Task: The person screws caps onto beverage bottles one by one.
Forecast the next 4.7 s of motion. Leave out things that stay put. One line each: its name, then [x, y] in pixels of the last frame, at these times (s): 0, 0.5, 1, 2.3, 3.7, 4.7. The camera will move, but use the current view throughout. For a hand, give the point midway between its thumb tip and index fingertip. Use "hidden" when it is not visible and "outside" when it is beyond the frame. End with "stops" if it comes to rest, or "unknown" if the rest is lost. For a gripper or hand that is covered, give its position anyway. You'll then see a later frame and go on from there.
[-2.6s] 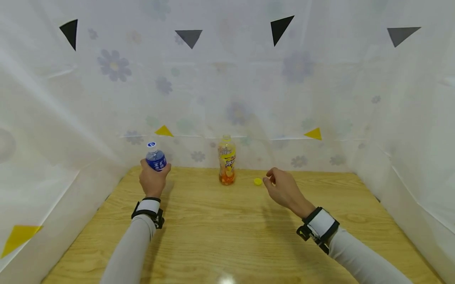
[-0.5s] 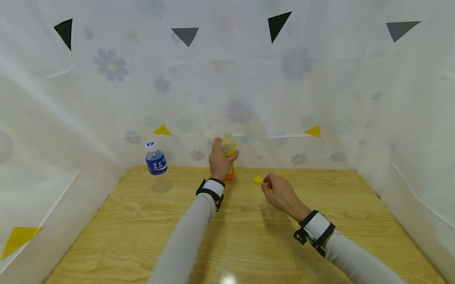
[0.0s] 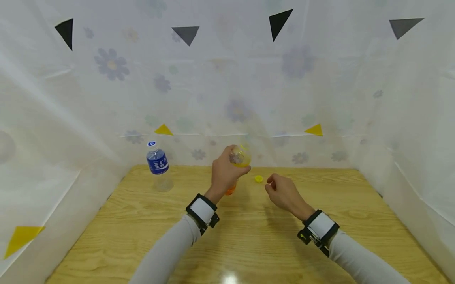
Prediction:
yellow-labeled bottle of orange drink: [236, 169] [239, 182] stops
yellow bottle cap: [258, 178] [258, 178] [258, 178] hidden [260, 180] [263, 187]
left hand: [246, 156] [250, 170] stops
right hand: [268, 184] [269, 185] [264, 163] [262, 176] [257, 180] [264, 188]

